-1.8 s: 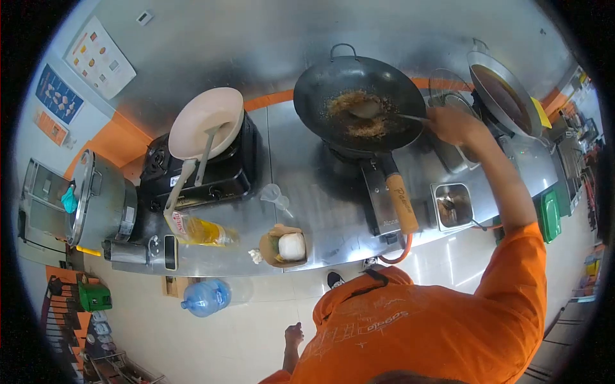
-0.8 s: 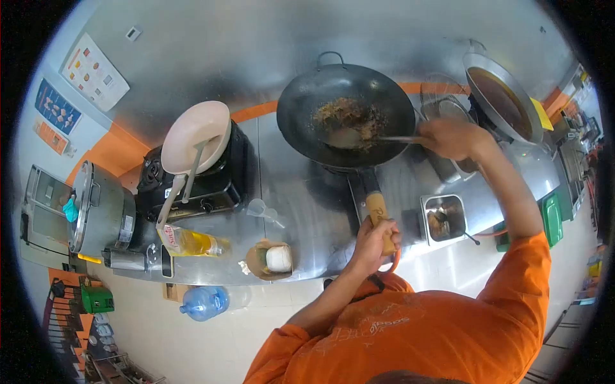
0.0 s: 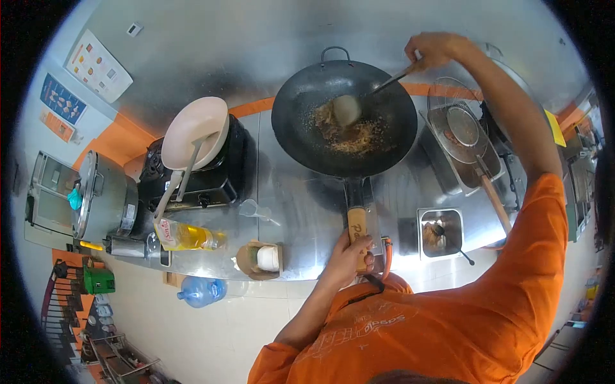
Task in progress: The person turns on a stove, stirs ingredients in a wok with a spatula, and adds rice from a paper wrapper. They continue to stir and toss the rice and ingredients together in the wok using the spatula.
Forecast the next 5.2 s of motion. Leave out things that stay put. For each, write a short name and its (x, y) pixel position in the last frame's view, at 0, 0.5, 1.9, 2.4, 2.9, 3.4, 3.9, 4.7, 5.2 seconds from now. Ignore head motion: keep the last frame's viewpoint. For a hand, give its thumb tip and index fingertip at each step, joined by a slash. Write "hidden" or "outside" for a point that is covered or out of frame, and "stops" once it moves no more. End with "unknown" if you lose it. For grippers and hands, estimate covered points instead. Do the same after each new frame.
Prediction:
black wok with wooden handle: (344, 119) (347, 115) (336, 126) (334, 127) (331, 128) stops
metal spatula with wooden handle: (377, 89) (377, 68) (366, 128) (381, 136) (367, 139) (384, 154) (358, 125) (371, 125) (366, 138)
right hand: (417, 71)/(425, 61) (404, 44)/(405, 36) (416, 145)/(419, 149) (433, 136)/(446, 138) (413, 126)/(434, 124) (416, 139)/(441, 141) (402, 138)/(415, 139) (415, 140)/(420, 142) (405, 142)/(425, 143)

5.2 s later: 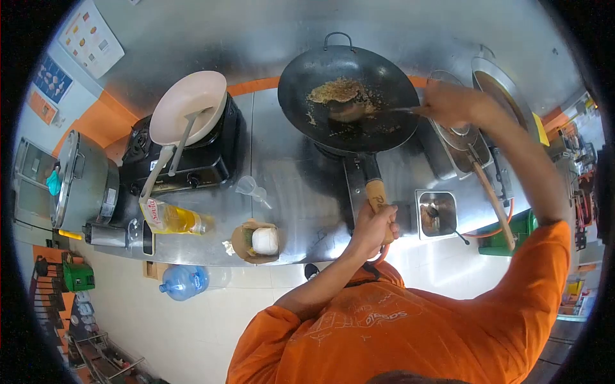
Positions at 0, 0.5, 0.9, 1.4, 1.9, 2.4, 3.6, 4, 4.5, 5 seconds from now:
metal spatula with wooden handle: (386, 110) (408, 77) (429, 93) (404, 99) (387, 116) (397, 119) (396, 108) (380, 105) (378, 111) (358, 115)
left hand: (396, 206)/(391, 207) (392, 207)/(388, 206) (390, 208)/(384, 206) (388, 208)/(383, 207) (385, 206)/(380, 205) (387, 204)/(383, 203) (386, 203)/(384, 205) (350, 231)/(351, 224) (360, 249)/(356, 253) (370, 248)/(375, 234)
right hand: (425, 115)/(440, 119) (444, 67)/(453, 64) (465, 75)/(484, 67) (452, 86)/(481, 77) (428, 114)/(449, 118) (436, 121)/(440, 124) (435, 106)/(451, 102) (415, 102)/(430, 110) (426, 117)/(434, 115) (402, 129)/(410, 125)

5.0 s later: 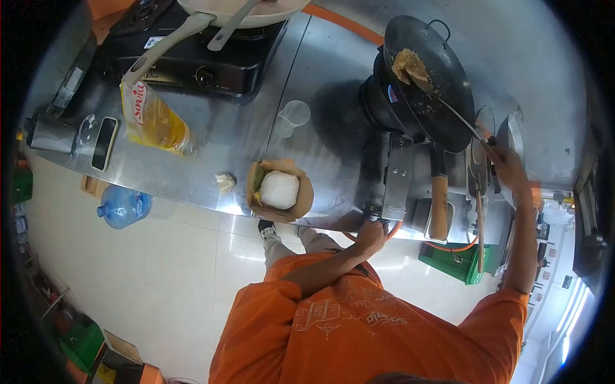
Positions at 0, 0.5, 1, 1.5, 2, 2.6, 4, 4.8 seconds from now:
metal spatula with wooden handle: (452, 110) (455, 127) (468, 141) (449, 116) (442, 117) (447, 130) stops
white paper rice wrapper: (280, 189) (280, 189) (280, 189) (280, 189) (280, 189) (287, 184) (356, 223) (452, 195)
left hand: (384, 230)/(392, 218) (385, 230)/(384, 224) (396, 226)/(383, 230) (395, 232)/(381, 231) (390, 234)/(378, 233) (294, 201)/(272, 167) (347, 212)/(358, 199) (470, 200)/(460, 181)
right hand: (490, 151)/(489, 149) (494, 166)/(496, 170) (511, 169)/(514, 180) (476, 150)/(475, 162) (464, 161)/(469, 155) (427, 277)/(439, 273) (392, 264)/(398, 243) (468, 228)/(470, 200)

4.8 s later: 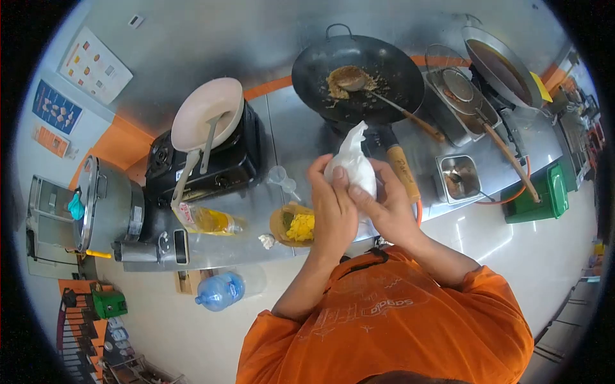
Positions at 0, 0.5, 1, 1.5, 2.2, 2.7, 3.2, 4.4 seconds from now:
metal spatula with wooden handle: (389, 103) (389, 103) (389, 103) (389, 103) (389, 103) (389, 103) (389, 103) (405, 115)
white paper rice wrapper: (353, 168) (378, 67) (374, 37) (360, 34) (358, 37) (360, 27) (352, 32) (250, 166)
portion of white rice: hidden (372, 65) hidden hidden (358, 78) stops
left hand: (336, 168)/(339, 157) (358, 39)/(354, 44) (363, 24)/(371, 25) (352, 17)/(353, 20) (348, 24)/(340, 19) (330, 18)/(330, 11) (328, 27)/(333, 20) (269, 171)/(250, 160)
right hand: (358, 185)/(360, 163) (407, 45)/(387, 53) (382, 26)/(376, 36) (361, 16)/(360, 18) (363, 18)/(360, 13) (374, 14)/(370, 10) (383, 20)/(375, 15) (445, 116)/(454, 117)

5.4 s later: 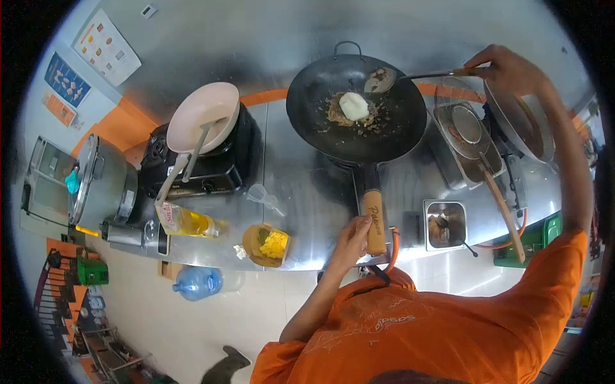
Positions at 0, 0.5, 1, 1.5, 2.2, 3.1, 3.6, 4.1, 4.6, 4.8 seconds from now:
metal spatula with wooden handle: (423, 76) (396, 94) (406, 99) (386, 85) (384, 94) (384, 102) (418, 105) (403, 113) (385, 83) (403, 90)
white paper rice wrapper: (319, 231) (357, 248) (361, 229) (359, 230) (359, 232) (354, 245) (311, 247) (303, 233) stops
left hand: (366, 218)/(371, 221) (358, 250)/(363, 254) (377, 223)/(376, 222) (378, 223)/(376, 223) (375, 224)/(374, 226) (350, 227)/(356, 234) (314, 236)/(315, 239) (366, 208)/(373, 214) (384, 209)/(384, 210) (383, 208)/(382, 209)
right hand: (473, 71)/(470, 67) (438, 74)/(437, 71) (448, 69)/(450, 71) (419, 58)/(422, 59) (426, 67)/(429, 67) (435, 79)/(436, 77) (449, 71)/(452, 68) (448, 98)/(450, 99) (424, 60)/(428, 62) (436, 71)/(437, 69)

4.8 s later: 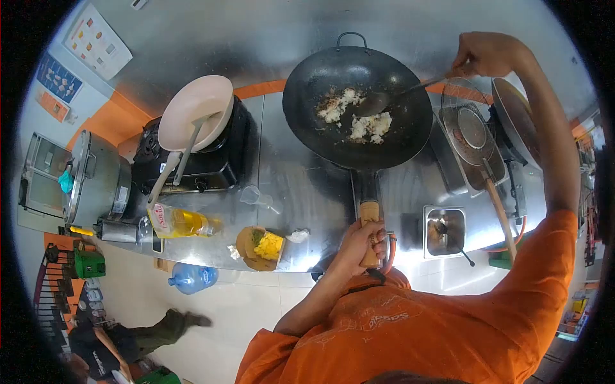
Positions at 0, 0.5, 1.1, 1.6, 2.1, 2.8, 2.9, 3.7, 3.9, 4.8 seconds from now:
black wok with wooden handle: (357, 108) (361, 104) (359, 87) (357, 109) stops
metal spatula with wooden handle: (409, 90) (411, 108) (440, 95) (396, 117) (392, 109) (391, 119) (409, 128) (424, 123) (419, 123) (373, 57)
left hand: (382, 223)/(381, 222) (391, 214)/(389, 217) (398, 237)/(392, 240) (390, 220)/(384, 220) (394, 219)/(389, 220) (391, 217)/(389, 219) (390, 216)/(387, 218) (390, 214)/(387, 216) (389, 214)/(386, 216) (383, 211)/(380, 215)
right hand: (451, 77)/(451, 74) (462, 102)/(466, 100) (498, 111)/(504, 98) (449, 136)/(448, 134) (438, 134)/(433, 131) (444, 142)/(441, 141) (444, 135)/(443, 133) (479, 130)/(479, 127) (465, 117)/(472, 114) (425, 34)/(418, 31)

